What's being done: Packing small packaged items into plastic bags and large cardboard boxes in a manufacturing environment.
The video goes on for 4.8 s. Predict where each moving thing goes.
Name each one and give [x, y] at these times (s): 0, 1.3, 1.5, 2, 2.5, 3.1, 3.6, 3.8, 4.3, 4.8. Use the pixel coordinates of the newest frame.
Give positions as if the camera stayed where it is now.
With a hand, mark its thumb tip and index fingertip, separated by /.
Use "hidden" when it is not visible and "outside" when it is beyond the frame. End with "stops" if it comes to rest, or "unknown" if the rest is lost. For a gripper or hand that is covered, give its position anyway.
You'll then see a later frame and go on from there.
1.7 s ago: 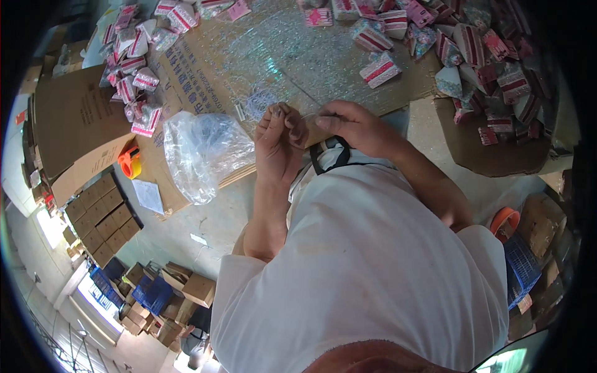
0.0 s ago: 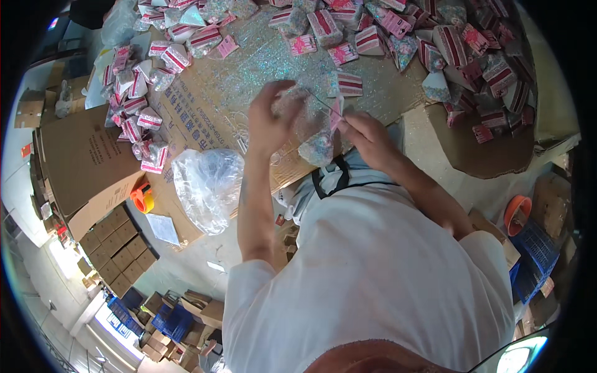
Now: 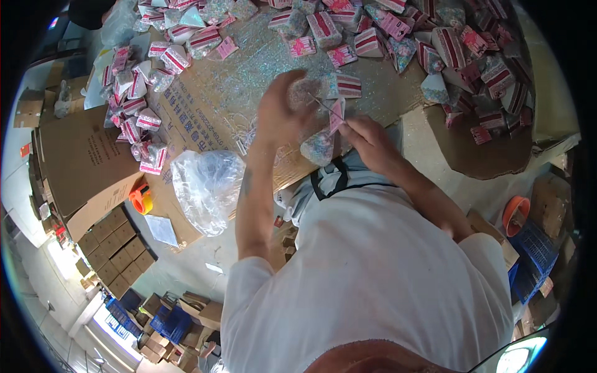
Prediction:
long metal threading needle: [323, 104] [303, 111] [300, 109] [296, 121] [288, 97] [315, 80] [287, 80] hidden hidden hidden
bunch of pink-tagged cake toy packets: [320, 144] [325, 125] [328, 124] [319, 128] [319, 107] [325, 98] [314, 94] [305, 104] [321, 94] [290, 123]
red-striped cake toy packet: [347, 86] [250, 126] [241, 129] [232, 135] [273, 143] [320, 76] [291, 89] [280, 95] [297, 83] hidden
red-striped cake toy packet: [203, 41] [203, 41] [203, 41] [203, 41] [203, 41] [202, 46] [281, 122] [297, 126] [314, 116] [289, 148]
red-striped cake toy packet: [175, 58] [175, 58] [175, 58] [175, 58] [175, 58] [175, 58] [175, 58] [175, 58] [182, 73] [217, 118]
left hand: [320, 109]/[308, 82] [232, 130]/[257, 95] [218, 131]/[249, 101] [206, 134]/[242, 105] [253, 142]/[277, 121] [197, 62]/[202, 60] [289, 112]/[290, 104] [209, 79]/[193, 79] [180, 73]/[186, 66] [195, 131]/[227, 80]
right hand: [342, 129]/[343, 129] [327, 138]/[330, 139] [327, 140]/[333, 143] [323, 143]/[328, 145] [316, 126]/[319, 128] [331, 104]/[334, 109] [311, 105]/[311, 106] [321, 106]/[321, 110] [331, 98]/[331, 102] [304, 127]/[308, 128]

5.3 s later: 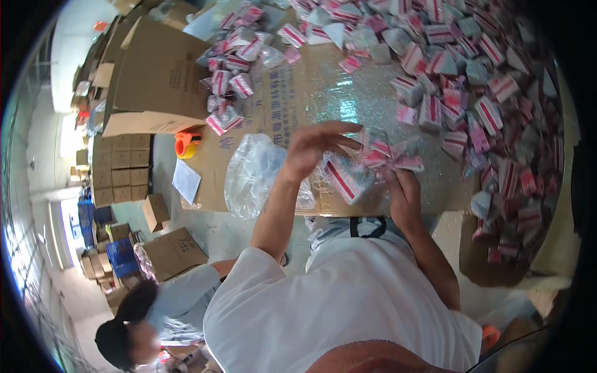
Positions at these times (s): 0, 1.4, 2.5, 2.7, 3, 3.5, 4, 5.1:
bunch of pink-tagged cake toy packets: [375, 160] [411, 169] [385, 174] [391, 172] [390, 180] [406, 176] [410, 178] [402, 180]
red-striped cake toy packet: [345, 177] [398, 199] [374, 202] [385, 203] [390, 213] [398, 208] [401, 209] hidden
red-striped cake toy packet: [271, 56] [280, 59] [387, 148] [378, 149] [375, 161] hidden hidden hidden
red-striped cake toy packet: [408, 90] [408, 90] [408, 90] [408, 90] [408, 90] [408, 90] [392, 118] [372, 143]
left hand: [324, 154]/[348, 130] [301, 58]/[289, 55] [353, 195]/[353, 182] [340, 172]/[340, 162] [364, 152]/[367, 139] [389, 107]/[382, 104] [366, 102]/[367, 101] [343, 128]/[346, 129]
right hand: [390, 172]/[385, 165] [415, 181]/[411, 177] [392, 187]/[388, 184] [393, 186]/[389, 184] [399, 190]/[400, 191] [409, 190]/[409, 192] [411, 190]/[406, 188] [400, 192]/[399, 191]

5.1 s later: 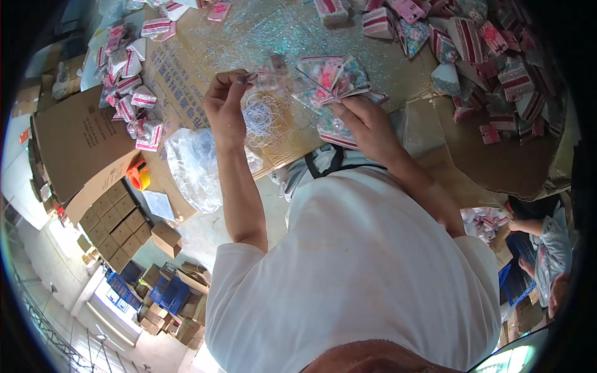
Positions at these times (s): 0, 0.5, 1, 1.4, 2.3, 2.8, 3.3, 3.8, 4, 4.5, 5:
long metal threading needle: hidden hidden hidden hidden [321, 108] [279, 95] [254, 70] [225, 49] hidden hidden hidden
bunch of pink-tagged cake toy packets: [333, 93] [313, 95] [313, 99] [310, 97] [325, 99] [326, 98] [315, 85] [321, 81] [319, 81] [342, 74] [334, 71]
red-striped cake toy packet: [271, 75] [284, 86] [281, 88] [276, 80] hidden hidden hidden hidden hidden hidden hidden
left hand: [239, 77]/[242, 76] [261, 92]/[260, 90] [261, 95]/[262, 88] [280, 113]/[278, 103] [313, 104]/[312, 100] [230, 98]/[227, 98] [228, 64]/[226, 62] [237, 40]/[233, 39] [252, 65]/[249, 64] [344, 77]/[347, 76] [350, 87]/[350, 75]
right hand: [336, 108]/[337, 107] [321, 114]/[323, 110] [325, 115]/[329, 114] [320, 113]/[321, 113] [335, 119]/[330, 115] [356, 104]/[353, 99] [354, 87]/[352, 77] [353, 83]/[350, 74] [354, 81]/[349, 69] [370, 90]/[360, 81] [363, 88]/[361, 75]

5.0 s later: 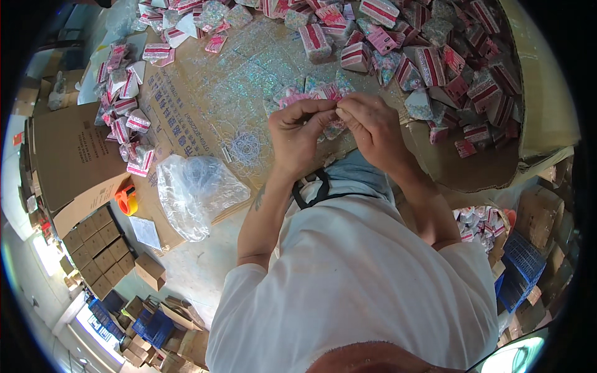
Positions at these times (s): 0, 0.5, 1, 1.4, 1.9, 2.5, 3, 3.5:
bunch of pink-tagged cake toy packets: [315, 101] [322, 103] [325, 108] [315, 117] [327, 115] [322, 110] [315, 115] [307, 119]
left hand: [330, 116]/[330, 104] [334, 118]/[322, 110] [329, 126]/[318, 113] [299, 124]/[291, 112] [307, 117]/[299, 108] [318, 124]/[306, 116] [322, 118]/[320, 113] [281, 86]/[283, 91]
right hand: [341, 115]/[339, 103] [342, 122]/[339, 108] [340, 130]/[327, 110] [319, 133]/[311, 119] [324, 130]/[320, 115] [332, 131]/[327, 114] [339, 122]/[341, 118] [324, 97]/[328, 89]

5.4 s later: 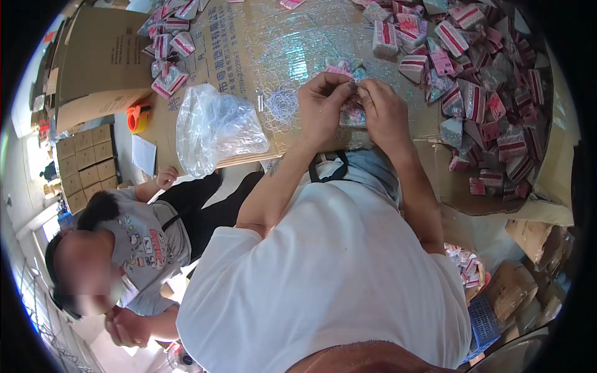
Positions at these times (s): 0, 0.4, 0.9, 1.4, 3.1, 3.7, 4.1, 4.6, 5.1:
bunch of pink-tagged cake toy packets: [347, 93] [341, 90] [348, 96] [344, 103] [340, 108] [252, 14] [204, 13] [234, 4] [234, 4]
left hand: [349, 86]/[349, 83] [342, 91]/[342, 85] [355, 88]/[355, 83] [335, 76]/[342, 79] [362, 86]/[358, 76] outside outside [333, 50]/[334, 40] unknown
right hand: [362, 92]/[361, 85] [356, 92]/[355, 84] [369, 82]/[372, 69] [353, 79]/[351, 65] [412, 66]/[413, 60] [414, 147]/[413, 144] [405, 202]/[407, 199] [409, 221]/[410, 219] [376, 231]/[372, 230]

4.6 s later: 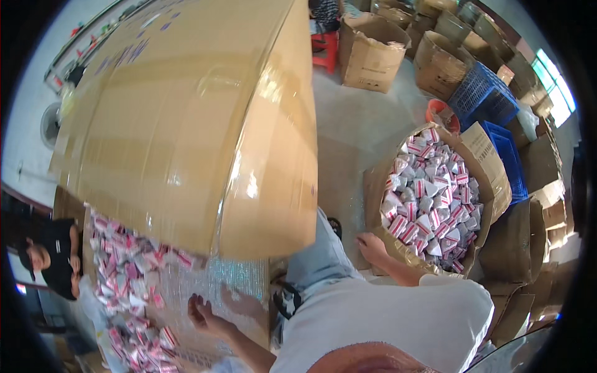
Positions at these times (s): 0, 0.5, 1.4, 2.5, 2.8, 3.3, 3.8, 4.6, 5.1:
left hand: [193, 305]/[187, 299] [115, 257]/[103, 234] [259, 45]/[258, 42] [359, 78]/[358, 78] [358, 102]/[358, 88] [284, 242]/[272, 236] [317, 325]/[316, 327] [248, 327]/[240, 322] [243, 287]/[235, 271]
right hand: [357, 242]/[358, 239] [371, 267]/[372, 269] [377, 290]/[382, 291] [393, 295]/[383, 299] [383, 225]/[375, 232] [376, 162]/[373, 170] [370, 177]/[367, 183] [351, 225]/[352, 218] [376, 211]/[375, 211]

